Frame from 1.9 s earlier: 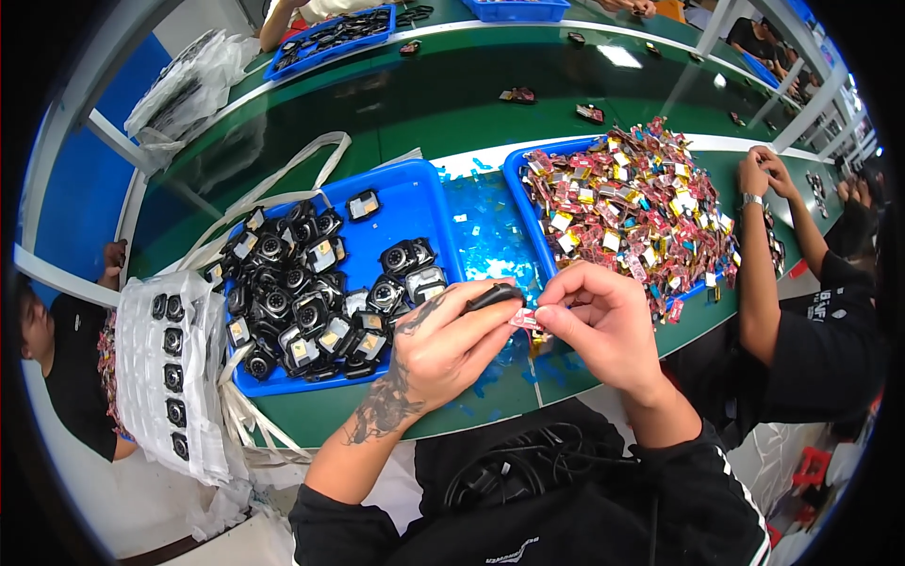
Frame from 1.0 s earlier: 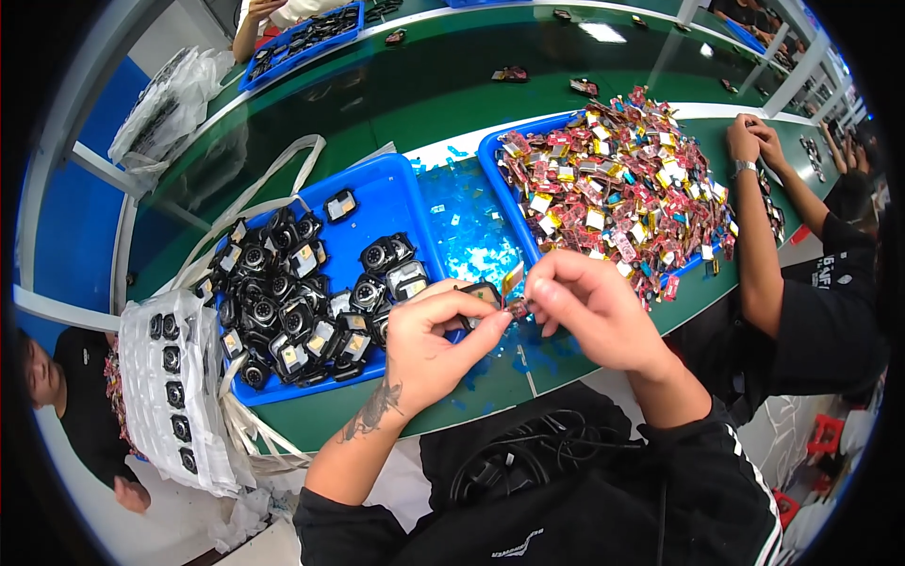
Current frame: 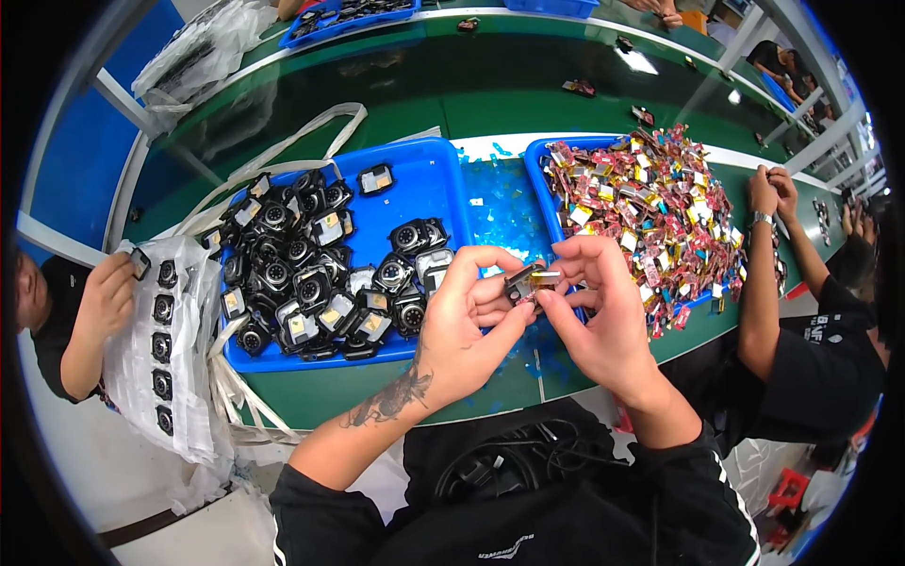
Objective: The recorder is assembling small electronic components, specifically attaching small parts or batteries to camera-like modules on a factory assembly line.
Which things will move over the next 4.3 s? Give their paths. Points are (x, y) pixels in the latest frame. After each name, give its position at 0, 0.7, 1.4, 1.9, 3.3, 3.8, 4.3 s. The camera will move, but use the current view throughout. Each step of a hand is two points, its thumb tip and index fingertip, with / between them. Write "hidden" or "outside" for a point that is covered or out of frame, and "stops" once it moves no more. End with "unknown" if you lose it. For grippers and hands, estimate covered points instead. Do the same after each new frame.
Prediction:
black watch-style casing: (522, 282) (496, 111) (617, 91) stops
red circuit board with battery: (544, 282) (488, 103) (613, 83) stops
black watch-style casing: hidden hidden hidden hidden hidden (253, 194) (455, 287)
right hand: (541, 296)/(558, 248) (489, 121)/(500, 93) (632, 420)/(634, 416) (580, 417)/(582, 414) (601, 382)/(603, 385) (717, 331)/(723, 326) (733, 254)/(731, 256)

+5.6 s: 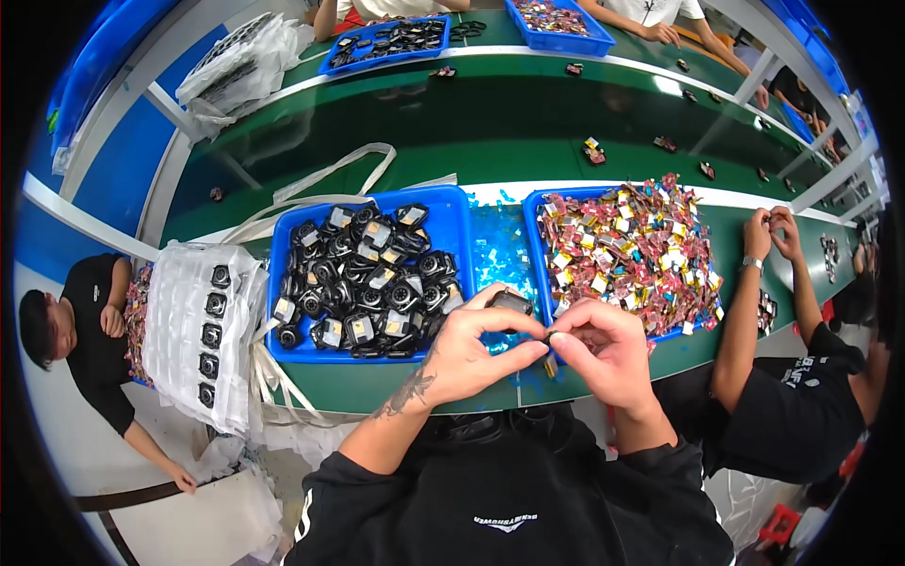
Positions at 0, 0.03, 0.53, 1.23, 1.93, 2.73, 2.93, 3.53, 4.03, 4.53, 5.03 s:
black watch-style casing: (511, 303) (510, 307) (502, 319) (487, 309) (515, 314) (522, 313) (522, 311) (518, 313) (519, 323) (503, 295) (512, 327)
red circuit board with battery: (549, 348) (546, 345) (543, 355) (516, 330) (531, 330) (525, 333) (522, 331) (519, 332) (510, 353) (529, 325) (525, 352)
left hand: (540, 354)/(536, 342) (539, 356)/(535, 344) (529, 359)/(527, 348) (507, 334)/(506, 321) (492, 320)/(495, 299) (507, 337)/(507, 305) (505, 335)/(504, 307) (499, 337)/(500, 314) (492, 339)/(501, 319) (484, 321)/(478, 282) (501, 348)/(509, 334)
right hand: (554, 339)/(555, 334) (554, 339)/(554, 334) (551, 338)/(549, 343) (525, 332)/(525, 318) (512, 335)/(510, 324) (525, 328)/(530, 321) (523, 327)/(527, 321) (519, 329)/(525, 321) (518, 334)/(547, 323) (523, 340)/(532, 332) (548, 359)/(551, 340)

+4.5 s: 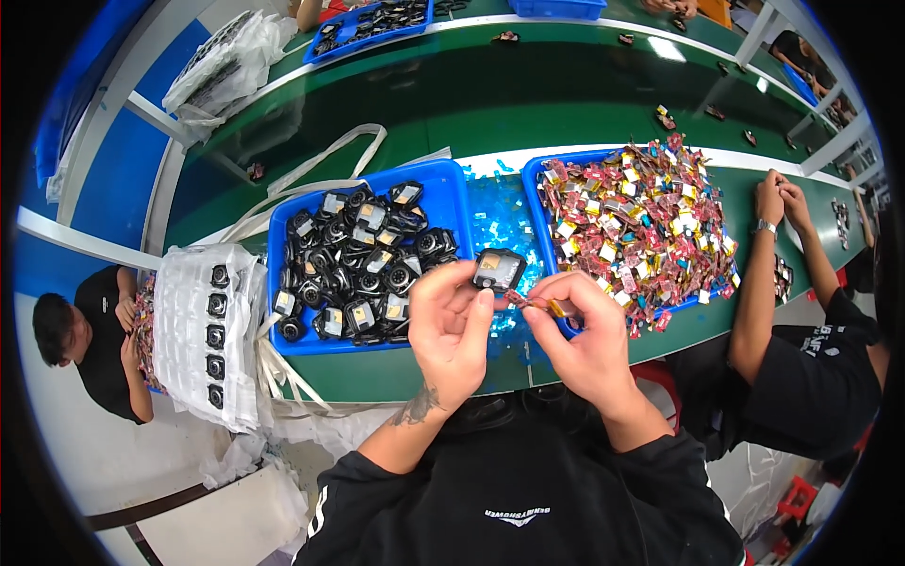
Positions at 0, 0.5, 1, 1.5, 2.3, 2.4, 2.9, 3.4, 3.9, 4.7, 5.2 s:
black watch-style casing: (498, 270) (510, 305) (511, 340) (513, 347) (524, 320) (521, 321) (524, 125) (618, 120) stops
red circuit board with battery: (529, 301) (526, 333) (531, 362) (525, 361) (517, 347) (514, 345) (515, 126) (612, 119) stops
black watch-style casing: hidden hidden hidden hidden hidden hidden hidden (371, 278) (483, 274) (514, 294) (504, 301)
red circuit board with battery: hidden hidden hidden hidden hidden hidden hidden hidden (678, 242) (574, 313) (533, 321)
left hand: (486, 299)/(475, 258) (506, 327)/(513, 311) (518, 360)/(522, 348) (516, 367)/(512, 358) (518, 355)/(521, 319) (519, 356)/(517, 322) (417, 295)/(399, 262) (349, 273)/(378, 268) (486, 279)/(487, 236) (542, 337)/(535, 325) (531, 332)/(523, 339)
right hand: (528, 317)/(538, 308) (556, 337)/(558, 315) (550, 353)/(553, 348) (542, 351)/(540, 351) (539, 337)/(556, 311) (537, 335)/(554, 305) (528, 128)/(535, 110) (611, 146)/(613, 143) (674, 229)/(674, 225) (549, 317)/(551, 303) (546, 337)/(544, 327)

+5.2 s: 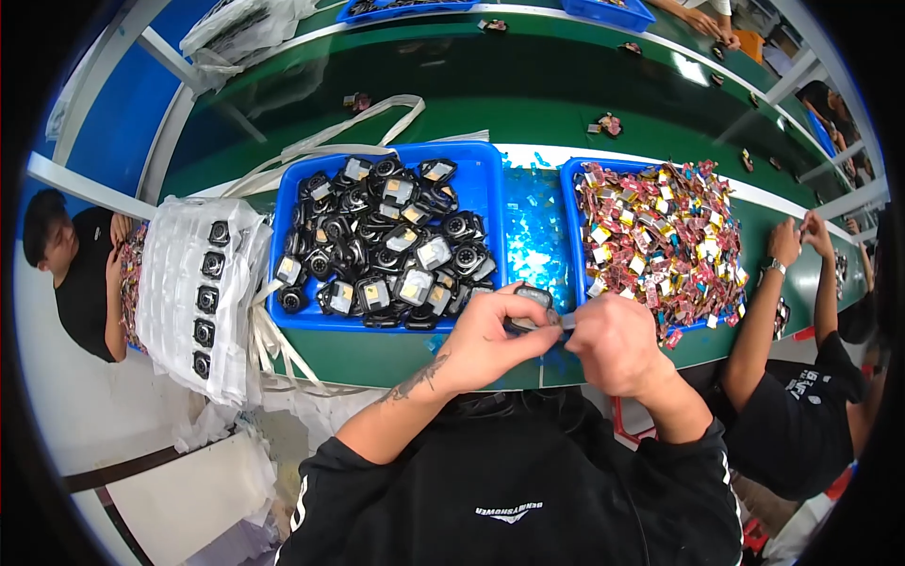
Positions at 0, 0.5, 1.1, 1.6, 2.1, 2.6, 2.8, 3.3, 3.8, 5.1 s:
black watch-style casing: (532, 299) (551, 306) (571, 279) (558, 291) (575, 281) (574, 301) (579, 302) (581, 304) (598, 322) (551, 310)
red circuit board with battery: (560, 323) (578, 333) (634, 309) (605, 312) (609, 304) (589, 324) (590, 327) (609, 324) (622, 338) (552, 326)
left hand: (556, 334)/(546, 340) (540, 334)/(543, 335) (509, 274)/(498, 242) (519, 295)/(530, 273) (539, 284)/(539, 260) (545, 324)/(546, 270) (541, 327)/(544, 273) (537, 328)/(541, 277) (543, 337)/(549, 289) (543, 331)/(553, 307)
right hand: (570, 341)/(572, 331) (559, 338)/(549, 324) (590, 317)/(597, 306) (578, 322)/(576, 301) (573, 320)/(580, 311) (572, 319)/(576, 312) (565, 322)/(568, 315) (559, 318)/(563, 313) (565, 329)/(593, 323) (567, 327)/(574, 313)

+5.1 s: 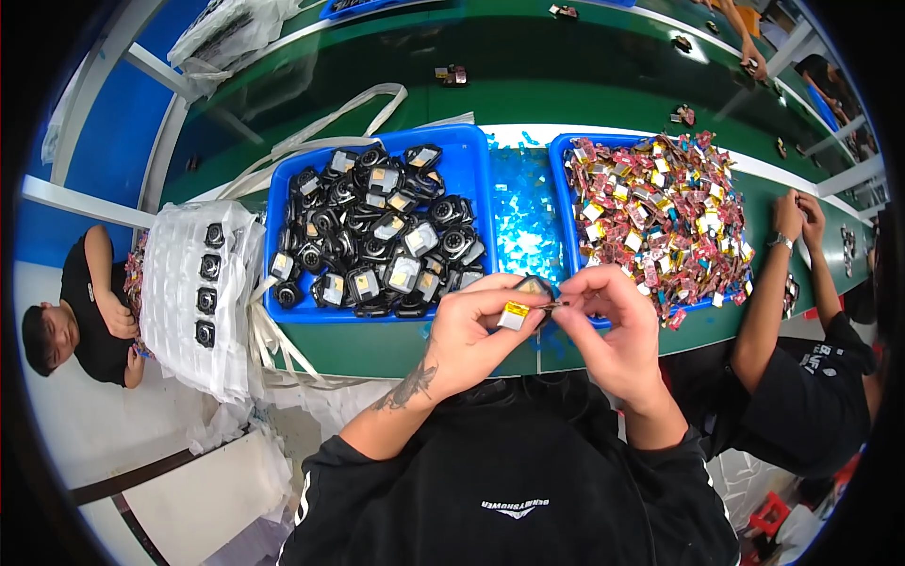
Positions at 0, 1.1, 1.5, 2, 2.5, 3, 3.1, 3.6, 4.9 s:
black watch-style casing: (532, 291) (507, 280) (510, 134) (589, 80) stops
red circuit board with battery: (532, 308) (493, 293) (496, 137) (581, 76) stops
black watch-style casing: hidden hidden hidden (335, 260) (478, 250) (470, 251) (464, 254) (497, 253) (513, 254)
red circuit board with battery: hidden hidden hidden hidden hidden (668, 223) (669, 220) (680, 237) (549, 280)
left hand: (537, 315)/(546, 289) (529, 305)/(529, 255) (399, 282)/(386, 247) (347, 259)/(338, 253) (477, 253)/(479, 231) (471, 258)/(474, 226) (471, 259)/(471, 224) (496, 268)/(488, 216) (538, 287)/(549, 286)
right hand: (560, 310)/(567, 294) (539, 297)/(549, 263) (547, 139)/(544, 109) (584, 89)/(584, 70) (667, 207)/(665, 200) (671, 227)/(681, 219) (672, 234)/(681, 224) (679, 248)/(690, 230) (575, 278)/(564, 252)

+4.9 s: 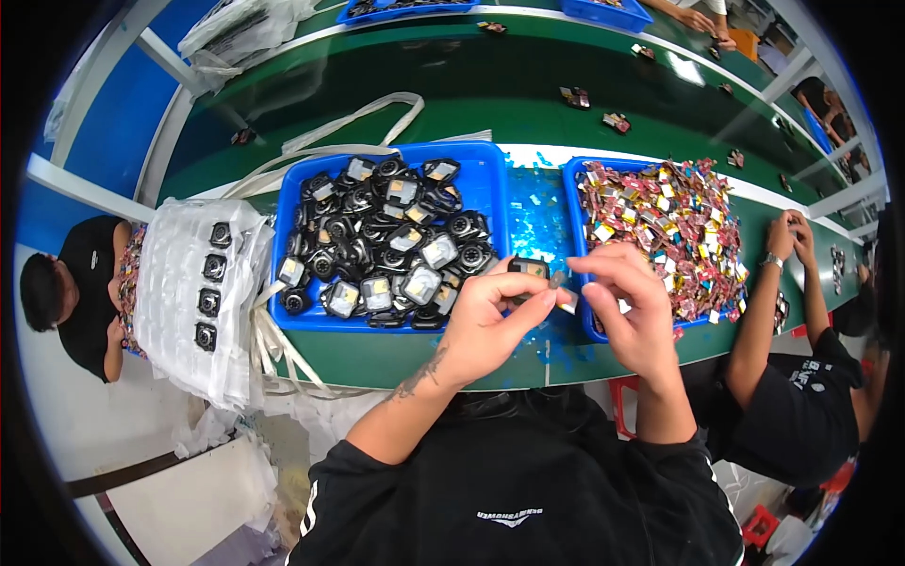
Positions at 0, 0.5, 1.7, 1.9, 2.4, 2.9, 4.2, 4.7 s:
black watch-style casing: (529, 270) (537, 275) (534, 270) (533, 276) (528, 297) (542, 304) (541, 121) (541, 121)
red circuit board with battery: (563, 296) (565, 295) (552, 299) (554, 310) (538, 318) (531, 315) (535, 116) (535, 116)
left hand: (553, 303)/(562, 301) (536, 297)/(533, 236) (535, 303)/(545, 264) (542, 317)/(559, 283) (542, 325)/(549, 307) (541, 325)/(550, 284) (371, 301)/(360, 283) (330, 273)/(324, 251)
right hand: (586, 295)/(578, 269) (564, 296)/(563, 280) (579, 304)/(584, 291) (577, 309)/(575, 299) (569, 322)/(575, 306) (562, 310)/(580, 279) (555, 108)/(569, 94) (677, 245)/(676, 230)

